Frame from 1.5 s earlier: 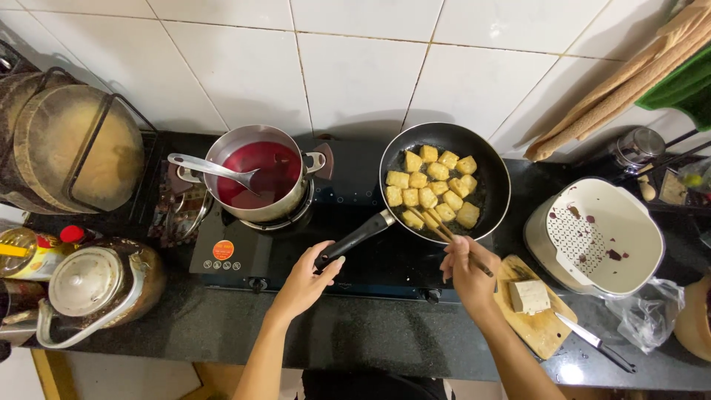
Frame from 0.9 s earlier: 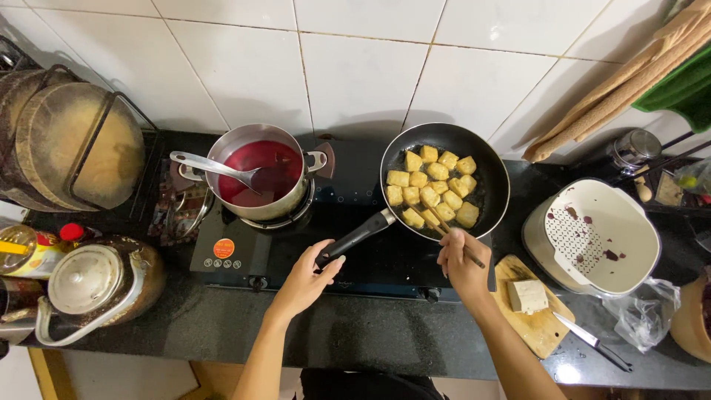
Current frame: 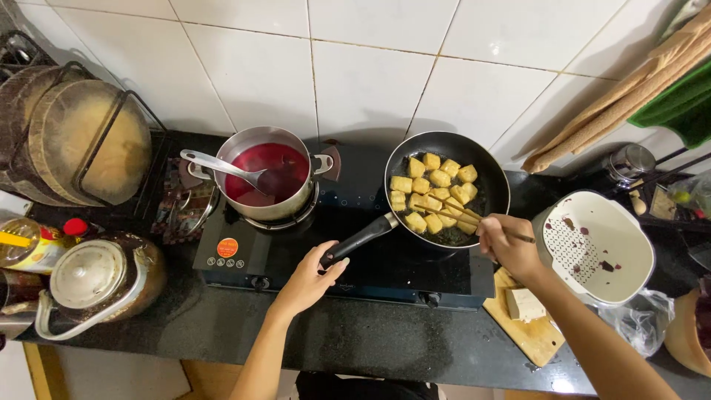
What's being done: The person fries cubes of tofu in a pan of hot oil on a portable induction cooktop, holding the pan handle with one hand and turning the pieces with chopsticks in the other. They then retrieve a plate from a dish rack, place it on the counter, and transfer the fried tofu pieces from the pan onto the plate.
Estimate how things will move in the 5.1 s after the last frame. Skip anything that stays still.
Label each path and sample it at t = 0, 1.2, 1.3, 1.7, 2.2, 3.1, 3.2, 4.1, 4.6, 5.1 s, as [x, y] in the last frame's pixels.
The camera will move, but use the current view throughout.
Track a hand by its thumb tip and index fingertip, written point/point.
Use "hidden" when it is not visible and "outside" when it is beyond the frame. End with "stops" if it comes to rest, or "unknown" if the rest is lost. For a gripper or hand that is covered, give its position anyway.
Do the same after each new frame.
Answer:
wooden chopsticks: [469, 218] [465, 232] [465, 233] [455, 235] [426, 234] [436, 198] [436, 197] [453, 220] [438, 233] [457, 217]
right hand: [487, 218]/[481, 237] [472, 235]/[469, 248] [467, 237]/[466, 245] [470, 228]/[458, 249] [433, 229]/[426, 245] [454, 174]/[444, 206] [460, 173]/[445, 205] [481, 209]/[465, 233] [444, 229]/[438, 243] [469, 214]/[456, 231]

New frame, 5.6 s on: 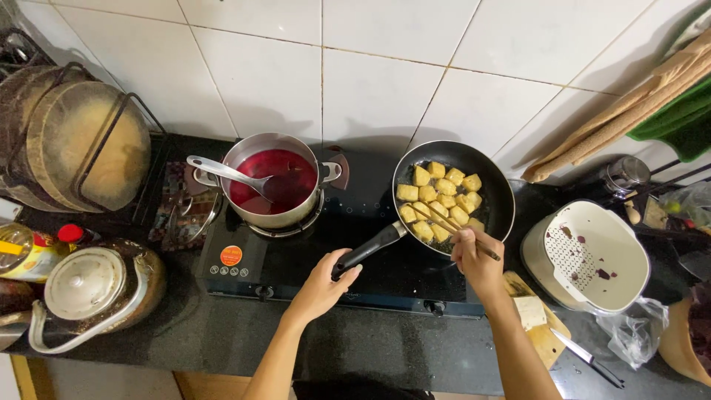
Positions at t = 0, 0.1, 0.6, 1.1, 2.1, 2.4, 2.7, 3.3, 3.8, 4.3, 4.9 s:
wooden chopsticks: [455, 230] [454, 228] [459, 215] [468, 203] [445, 230] [469, 199] [464, 217] [455, 216] [436, 220] [471, 208] [467, 209]
right hand: [464, 227]/[453, 242] [463, 225]/[450, 241] [478, 214]/[464, 233] [500, 188]/[483, 211] [445, 259]/[452, 257] [491, 187]/[479, 212] [479, 210]/[469, 232] [471, 204]/[453, 223] [433, 215]/[434, 226] [489, 196]/[470, 217] [473, 206]/[469, 224]

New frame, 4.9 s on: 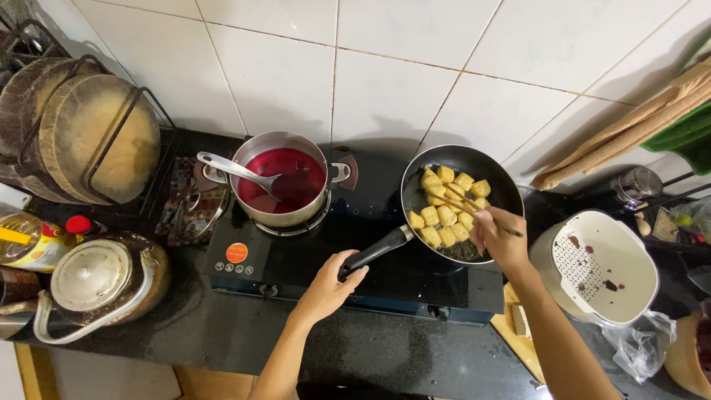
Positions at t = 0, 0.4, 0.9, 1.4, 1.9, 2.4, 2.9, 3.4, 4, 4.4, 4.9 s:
wooden chopsticks: [472, 212] [466, 212] [484, 207] [506, 233] [527, 209] [505, 213] [491, 223] [488, 203] [477, 222] [483, 216] [519, 188]
left hand: [366, 270]/[360, 253] [365, 269]/[360, 253] [364, 270]/[359, 253] [363, 271]/[356, 252] [368, 274]/[352, 245] stops
right hand: [479, 210]/[474, 228] [488, 204]/[469, 228] [522, 188]/[493, 213] [521, 200]/[508, 228] [567, 191]/[542, 215] [519, 201]/[499, 221] [504, 230]/[496, 231] [513, 195]/[494, 215] [481, 271]/[481, 261] [481, 224]/[481, 221] [534, 180]/[521, 201]

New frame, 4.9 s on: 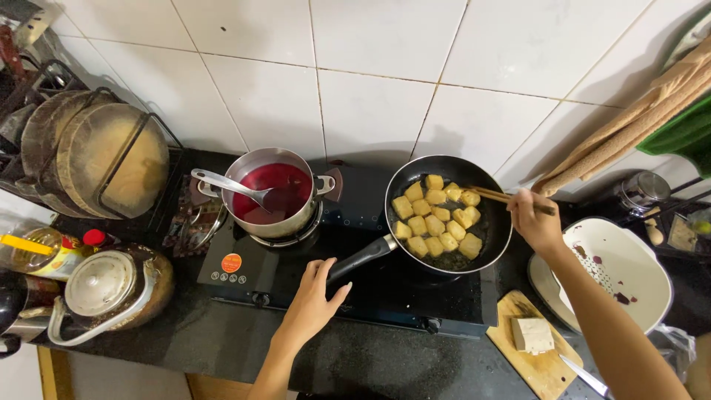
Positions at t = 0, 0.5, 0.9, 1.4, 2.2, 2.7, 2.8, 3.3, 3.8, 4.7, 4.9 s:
wooden chopsticks: [507, 199] [507, 216] [500, 220] [501, 213] [486, 205] [472, 215] [468, 227] [479, 218] [531, 214] [526, 243] [509, 250]
left hand: [349, 286]/[332, 257] [348, 284]/[332, 257] [347, 284]/[331, 257] [348, 285]/[331, 257] [348, 286]/[332, 258] [348, 288]/[333, 258] [348, 289]/[333, 258] [347, 287]/[332, 256] [346, 283]/[332, 256] [353, 274]/[345, 259] [352, 272]/[347, 261]
right hand: [522, 190]/[510, 212] [515, 214]/[507, 230] [501, 222]/[501, 231] [505, 206]/[497, 224] [493, 196]/[483, 217] [464, 244]/[468, 238] [465, 256]/[470, 248] [480, 221]/[482, 225] [546, 185]/[537, 206] [535, 241]/[528, 259] [516, 253]/[510, 268]

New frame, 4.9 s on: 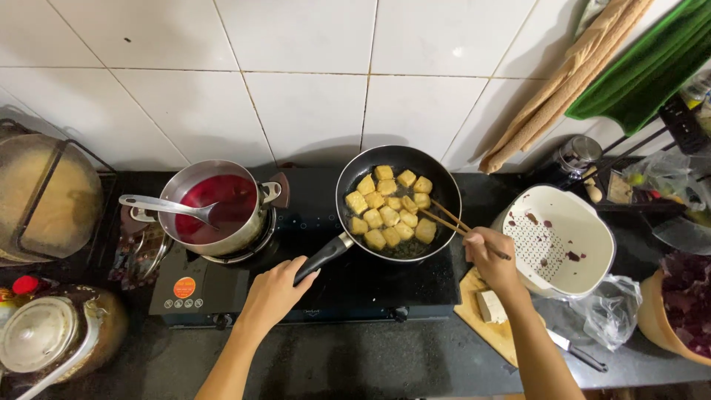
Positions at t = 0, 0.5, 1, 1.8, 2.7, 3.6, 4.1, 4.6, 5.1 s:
wooden chopsticks: [462, 228] [459, 223] [453, 227] [464, 221] [443, 228] [466, 234] [457, 220] [487, 211] [432, 234]
right hand: [468, 230]/[466, 245] [471, 217]/[457, 235] [466, 219]/[452, 235] [466, 233]/[466, 236] [439, 257]/[436, 248] [467, 245]/[466, 248] [484, 207]/[463, 226] [539, 207]/[512, 218] [431, 248]/[436, 246]

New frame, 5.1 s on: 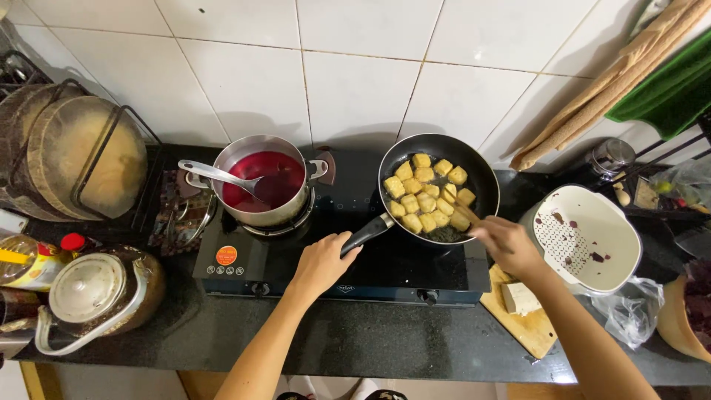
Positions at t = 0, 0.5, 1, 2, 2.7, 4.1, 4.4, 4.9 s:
wooden chopsticks: [473, 220] [494, 218] [483, 215] [496, 211] [511, 208] [495, 210] [504, 201] [531, 250]
fried tofu cube: [465, 197] [465, 197] [465, 197] [465, 197] [465, 197] [468, 184] [462, 183] [463, 178]
left hand: [357, 249]/[349, 235] [357, 249]/[350, 239] [358, 250]/[351, 240] [357, 248]/[350, 236] [358, 250]/[351, 242] [358, 253]/[342, 229] [358, 253]/[344, 232] [348, 258]/[336, 241]
right hand: [472, 232]/[475, 232] [514, 208]/[495, 228] [499, 208]/[484, 227] [512, 201]/[497, 222] [523, 211]/[514, 224] [499, 251]/[505, 240] [508, 205]/[508, 211] [560, 250]/[537, 261]

